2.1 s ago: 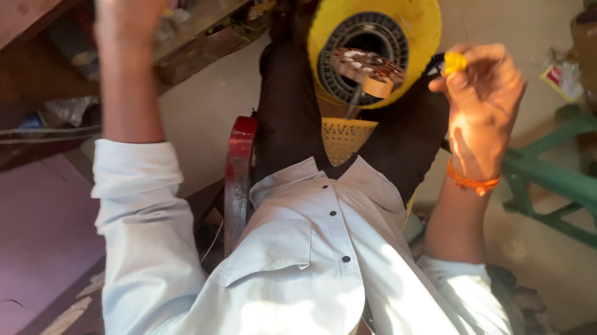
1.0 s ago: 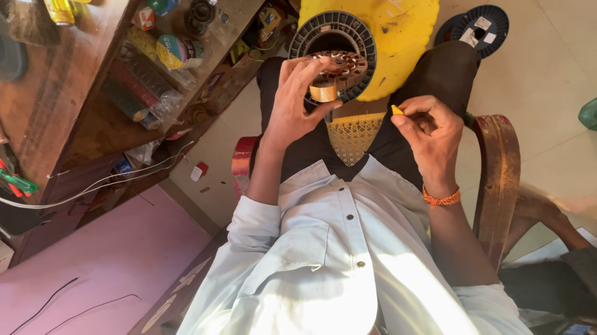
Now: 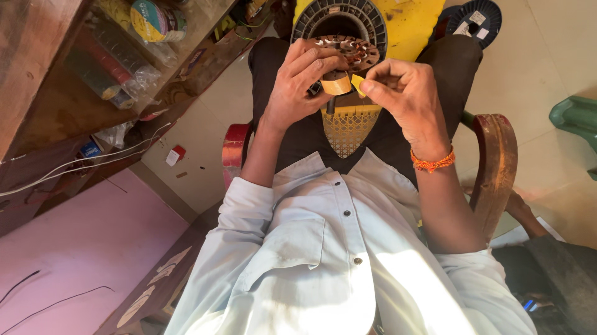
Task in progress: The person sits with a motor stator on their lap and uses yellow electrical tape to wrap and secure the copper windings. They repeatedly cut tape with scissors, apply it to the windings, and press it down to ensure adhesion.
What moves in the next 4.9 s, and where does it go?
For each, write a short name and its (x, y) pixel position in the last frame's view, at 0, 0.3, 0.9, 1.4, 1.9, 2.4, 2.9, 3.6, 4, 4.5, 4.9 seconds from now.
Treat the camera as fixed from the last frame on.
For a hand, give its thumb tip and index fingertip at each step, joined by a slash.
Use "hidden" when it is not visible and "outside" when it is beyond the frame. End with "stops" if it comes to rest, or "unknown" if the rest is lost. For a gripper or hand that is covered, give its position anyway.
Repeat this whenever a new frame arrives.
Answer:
round motor stator with copper windings and shaft: (341, 55) (339, 53) (335, 48) (340, 40) (340, 40) (337, 43) (338, 41) (337, 33) (328, 27) (330, 36) (333, 44)
small piece of yellow tape: (358, 84) (355, 78) (350, 84) (348, 74) (377, 76) (359, 84) (351, 81) (348, 76) (350, 63) (372, 64) (363, 73)
left hand: (337, 88)/(339, 59) (335, 87)/(338, 56) (246, 67)/(292, 42) (336, 23)/outside (343, 99)/(346, 54) (331, 86)/(342, 50) (331, 78)/(340, 51) (329, 91)/(343, 31) (335, 85)/(340, 30) (323, 72)/(336, 40) (320, 84)/(312, 42)
right hand: (363, 84)/(365, 86) (360, 83)/(364, 85) (348, 95)/(357, 92) (346, 89)/(355, 84) (375, 83)/(388, 77) (363, 89)/(368, 90) (358, 82)/(361, 83) (352, 77)/(356, 75) (349, 71)/(360, 67) (373, 67)/(387, 62) (364, 74)/(377, 71)

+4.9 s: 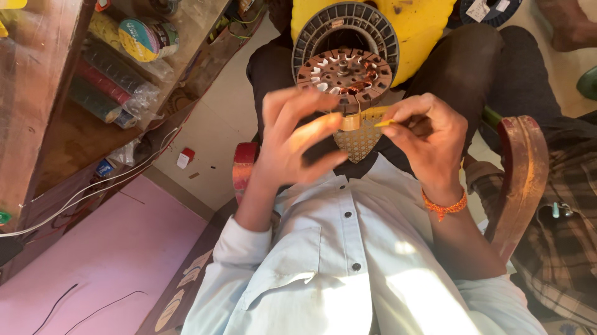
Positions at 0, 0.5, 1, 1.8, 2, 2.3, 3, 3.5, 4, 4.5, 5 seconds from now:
small piece of yellow tape: (383, 123) (356, 160) (374, 188) (397, 157) (413, 137) (406, 133) (384, 120) (367, 126) (366, 124) (363, 127) (357, 127)
left hand: (343, 144)/(335, 117) (357, 165)/(357, 151) (370, 194)/(362, 176) (365, 177)/(366, 156) (347, 155)/(350, 144) (349, 130)/(368, 107) (338, 125)/(353, 101) (336, 119)/(349, 98) (337, 119)/(349, 100) (333, 119)/(345, 99) (330, 118)/(343, 101)
right hand: (385, 125)/(398, 119) (384, 186)/(365, 162) (371, 198)/(377, 177) (404, 159)/(405, 152) (409, 146)/(413, 135) (410, 137)/(405, 132) (401, 151)/(386, 118) (379, 158)/(372, 122) (376, 158)/(372, 119) (374, 155)/(369, 122) (366, 154)/(364, 123)

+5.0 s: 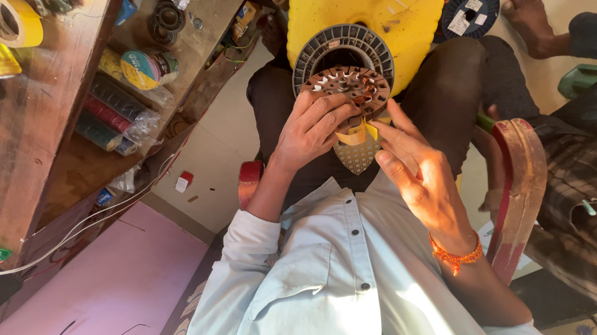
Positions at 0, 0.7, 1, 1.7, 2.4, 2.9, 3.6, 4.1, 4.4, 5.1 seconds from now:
small piece of yellow tape: (371, 130) (369, 135) (367, 135) (370, 128) (372, 196) (363, 198) (367, 187) (471, 127) (401, 123) (369, 140)
left hand: (340, 125)/(354, 106) (345, 127)/(351, 110) (340, 129)/(349, 110) (332, 136)/(334, 117) (359, 206)/(357, 200) (355, 205)/(354, 185) (345, 193)/(341, 179) (367, 137)/(365, 122) (356, 131)/(355, 117) (352, 136)/(348, 118)
right hand: (383, 156)/(376, 126) (385, 158)/(375, 131) (380, 160)/(374, 130) (388, 158)/(377, 128) (388, 213)/(376, 192) (378, 219)/(370, 193) (383, 189)/(386, 188) (454, 163)/(466, 139) (413, 158)/(411, 134) (369, 190)/(382, 149)

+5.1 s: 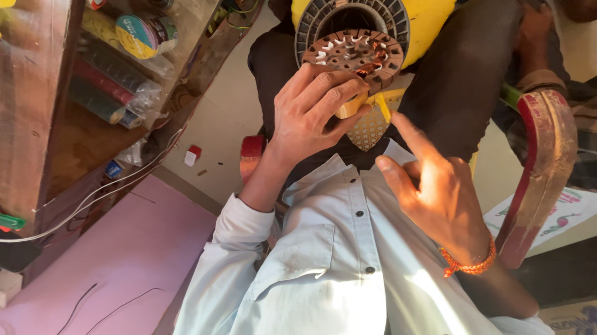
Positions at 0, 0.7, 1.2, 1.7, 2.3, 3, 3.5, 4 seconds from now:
small piece of yellow tape: (383, 108) (372, 106) (378, 102) (379, 95) (381, 94) (386, 93) (388, 94) (391, 86)
left hand: (366, 104)/(362, 82) (359, 113)/(358, 87) (356, 117)/(364, 85) (356, 114)/(371, 78) (360, 111)/(374, 75) (370, 152)/(364, 146) (330, 137)/(317, 128) (280, 129)/(283, 102)
right hand: (381, 162)/(397, 117) (372, 156)/(389, 112) (381, 145)/(397, 103) (386, 133)/(398, 94) (392, 131)/(400, 94) (415, 125)/(409, 94) (407, 102)/(415, 68) (385, 89)/(390, 61)

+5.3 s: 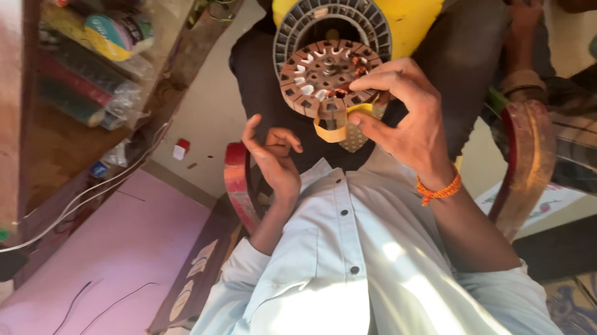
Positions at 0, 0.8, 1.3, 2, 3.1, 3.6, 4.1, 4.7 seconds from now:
round motor stator with copper windings and shaft: (332, 78) (329, 80) (335, 81) (340, 79) (340, 89) stops
small piece of yellow tape: (359, 110) (355, 112) (362, 111) (370, 105) (366, 125) stops
metal scissors: hidden hidden hidden hidden hidden hidden (268, 157) (333, 194)
right hand: (353, 117)/(358, 86) (359, 97)/(350, 82) (352, 122)/(360, 84) (360, 110)/(380, 48) (443, 107)/(438, 99) (508, 125)/(499, 117) (435, 243)/(432, 241) (383, 190)/(383, 172)

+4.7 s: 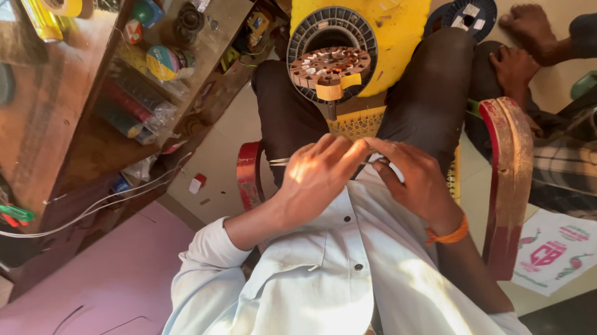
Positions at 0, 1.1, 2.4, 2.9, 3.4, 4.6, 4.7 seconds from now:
round motor stator with copper windings and shaft: (330, 68) (337, 77) (335, 60) (335, 60) (335, 60) (341, 79) (344, 74)
small piece of yellow tape: (351, 81) (355, 83) outside (183, 71) (223, 134) (427, 122) (420, 127)
metal scissors: (322, 161) (385, 131) (445, 102) outside hidden hidden hidden
left hand: (350, 166)/(361, 147) (356, 66)/(369, 60) outside (179, 80)/(147, 60) (229, 130)/(183, 104) (316, 95)/(313, 74) (317, 88)/(316, 66)
right hand: (375, 166)/(372, 141) (371, 176)/(369, 144) (406, 154)/(406, 128) outside unknown

